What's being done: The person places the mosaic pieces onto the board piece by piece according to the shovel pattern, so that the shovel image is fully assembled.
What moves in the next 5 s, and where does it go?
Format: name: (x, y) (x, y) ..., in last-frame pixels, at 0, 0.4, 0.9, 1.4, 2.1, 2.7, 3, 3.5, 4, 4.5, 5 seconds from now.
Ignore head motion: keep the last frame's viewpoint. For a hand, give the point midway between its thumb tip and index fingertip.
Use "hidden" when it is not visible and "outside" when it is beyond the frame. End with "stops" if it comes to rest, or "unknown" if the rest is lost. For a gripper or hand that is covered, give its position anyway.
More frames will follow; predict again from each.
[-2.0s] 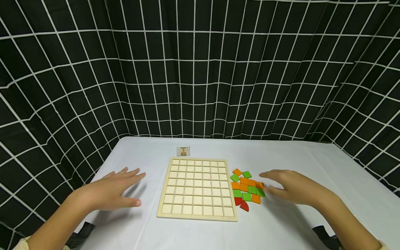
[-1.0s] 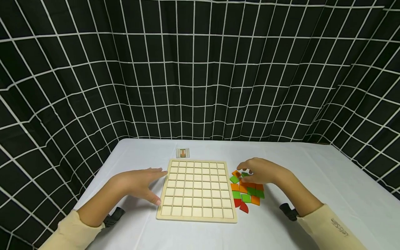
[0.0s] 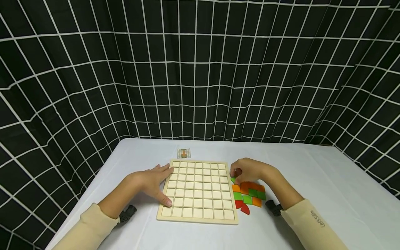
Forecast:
green square tile: (233, 180) (234, 179) (233, 177) (227, 167) (217, 164) (211, 163) (208, 163) (205, 163) (199, 164) (195, 163) (191, 164)
right hand: (238, 181) (238, 181) (236, 176) (232, 165) (223, 161) (217, 161) (214, 161) (210, 162) (205, 162) (201, 162) (196, 160)

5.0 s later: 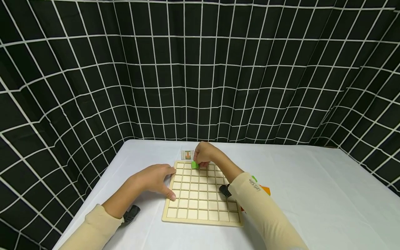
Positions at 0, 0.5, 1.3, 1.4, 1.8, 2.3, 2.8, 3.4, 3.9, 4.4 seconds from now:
right hand: (201, 162) (203, 166) (208, 178) (210, 180) (213, 179) (235, 172) (252, 179) (255, 177) (252, 176) (250, 174)

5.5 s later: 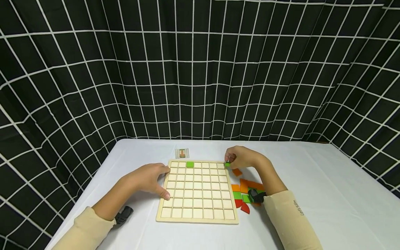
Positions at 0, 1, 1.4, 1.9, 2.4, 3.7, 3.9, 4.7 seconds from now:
green square tile: (227, 165) (219, 163) (217, 164) (212, 162) (208, 162) (199, 164) stops
right hand: (233, 165) (225, 164) (223, 165) (218, 163) (213, 163) (204, 165) stops

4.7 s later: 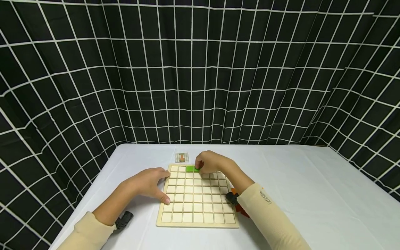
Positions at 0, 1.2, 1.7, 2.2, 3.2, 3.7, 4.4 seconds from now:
right hand: (203, 171) (248, 204) (249, 205) (247, 199) (258, 195) (254, 191) (255, 190)

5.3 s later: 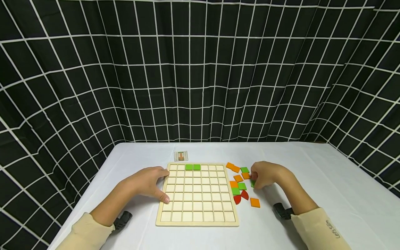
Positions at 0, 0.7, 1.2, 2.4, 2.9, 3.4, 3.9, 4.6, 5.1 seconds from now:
green square tile: (253, 184) (250, 180) (248, 177) (246, 174) (239, 172) (233, 170) (228, 171) (220, 170) (214, 169)
right hand: (260, 185) (255, 181) (253, 178) (249, 177) (242, 176) (237, 173) (233, 172) (224, 171) (217, 170)

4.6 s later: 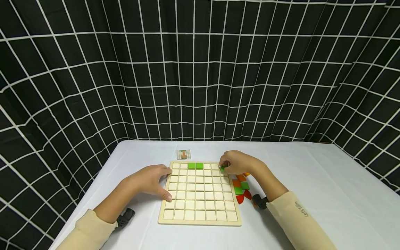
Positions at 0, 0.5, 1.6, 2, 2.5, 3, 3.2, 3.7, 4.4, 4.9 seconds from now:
green square tile: (223, 169) (216, 168) (205, 166) stops
right hand: (227, 170) (220, 169) (211, 167) (212, 167) (215, 170) (221, 160) (229, 159) (237, 165) (238, 166) (237, 163)

